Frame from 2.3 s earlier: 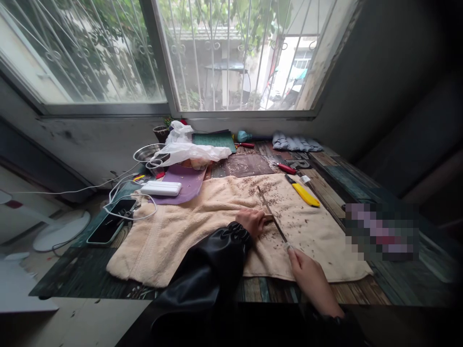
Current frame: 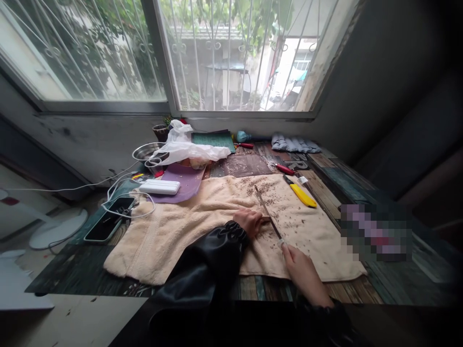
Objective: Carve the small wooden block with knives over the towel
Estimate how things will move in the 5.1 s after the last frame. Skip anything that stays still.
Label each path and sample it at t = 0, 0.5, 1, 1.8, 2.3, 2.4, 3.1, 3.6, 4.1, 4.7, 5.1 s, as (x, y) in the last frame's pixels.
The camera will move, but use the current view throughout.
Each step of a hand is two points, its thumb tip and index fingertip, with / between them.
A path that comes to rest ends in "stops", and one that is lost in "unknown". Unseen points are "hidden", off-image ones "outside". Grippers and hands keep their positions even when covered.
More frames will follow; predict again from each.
long thin metal blade with a pale handle: (270, 217) (270, 218) (275, 227) (275, 228) (268, 213) (264, 206) (263, 206) (272, 226) (272, 218) (271, 218) (274, 225)
right hand: (283, 246)/(280, 256) (283, 250)/(280, 259) (291, 263)/(287, 274) (292, 264)/(290, 277) (280, 241)/(277, 250) (276, 232)/(273, 241) (277, 235)/(274, 243) (290, 265)/(285, 275) (286, 254)/(282, 263) (285, 252)/(281, 262) (289, 261)/(284, 271)

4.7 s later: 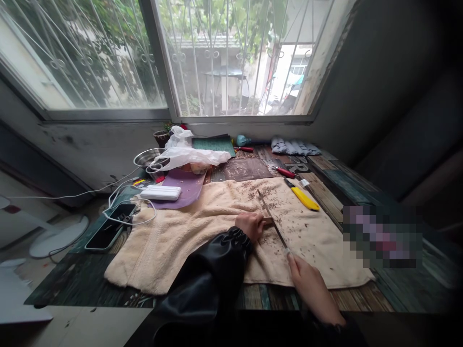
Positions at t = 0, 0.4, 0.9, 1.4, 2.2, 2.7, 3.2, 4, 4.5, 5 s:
long thin metal blade with a pale handle: (274, 223) (278, 229) (270, 215) (277, 230) (275, 225) (268, 211) (274, 223) (272, 218) (276, 223) (273, 218)
right hand: (290, 258)/(287, 268) (295, 267)/(290, 277) (284, 247)/(282, 255) (295, 269)/(293, 281) (292, 260)/(288, 270) (282, 240)/(279, 250) (290, 257)/(288, 272) (286, 248)/(283, 259) (287, 257)/(283, 267) (288, 252)/(289, 265)

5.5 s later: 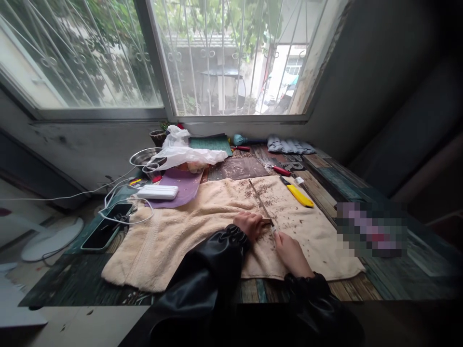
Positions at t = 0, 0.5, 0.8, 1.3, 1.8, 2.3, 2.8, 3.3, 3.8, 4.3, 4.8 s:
small brown wooden block: (265, 222) (266, 223) (263, 217) (263, 218) (264, 220) (263, 218) (261, 214) (250, 218) (256, 217) (262, 219) (258, 216)
long thin metal blade with a pale handle: (263, 207) (265, 209) (269, 218) (264, 209) (263, 207) (270, 219) (266, 215) (266, 214) (267, 216) (269, 219) (273, 217)
left hand: (264, 223)/(260, 223) (265, 223)/(260, 224) (262, 220)/(257, 220) (262, 219)/(257, 220) (263, 221)/(259, 223) (262, 220)/(258, 220) (260, 218)/(256, 217) (232, 197)/(237, 205) (251, 213)/(252, 206) (259, 221)/(258, 215) (254, 220)/(251, 213)
right hand: (276, 234)/(274, 243) (277, 233)/(275, 244) (285, 249)/(284, 262) (278, 236)/(278, 248) (274, 230)/(272, 239) (284, 250)/(284, 262) (281, 245)/(278, 255) (279, 245)/(278, 259) (279, 245)/(278, 259) (283, 251)/(282, 264) (287, 251)/(289, 266)

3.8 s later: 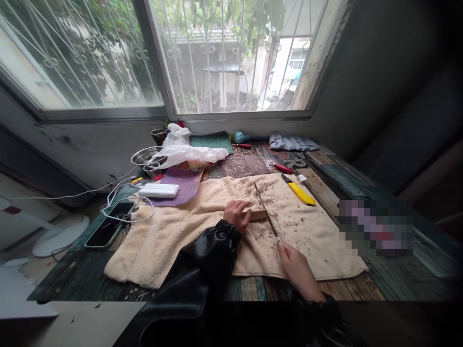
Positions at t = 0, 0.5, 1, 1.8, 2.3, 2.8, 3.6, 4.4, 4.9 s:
small brown wooden block: (255, 216) (262, 217) (258, 214) (257, 212) (254, 209) (247, 202) stops
long thin metal blade with a pale handle: (268, 214) (269, 217) (273, 215) (273, 215) (275, 222) (320, 209) (277, 210) (273, 211) (272, 212)
left hand: (251, 212)/(252, 204) (259, 219)/(259, 214) (254, 218)/(251, 211) (253, 214)/(252, 208) (251, 211)/(247, 204) (243, 205)/(239, 199) (237, 200)/(231, 196) (239, 202)/(232, 197) (239, 202)/(232, 197)
right hand: (279, 244)/(278, 257) (283, 250)/(282, 263) (287, 250)/(289, 265) (292, 249)/(293, 262) (291, 248)/(294, 264) (328, 245)/(324, 256) (294, 250)/(293, 263) (289, 249)/(288, 262) (289, 250)/(288, 263)

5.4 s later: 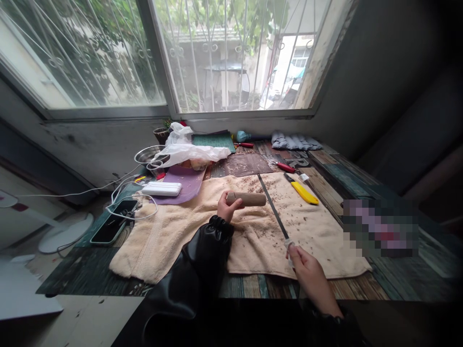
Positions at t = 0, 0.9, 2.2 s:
small brown wooden block: (247, 199) (259, 215) (261, 216)
left hand: (241, 200)/(234, 195) (253, 220)/(255, 215) (259, 218)/(258, 216)

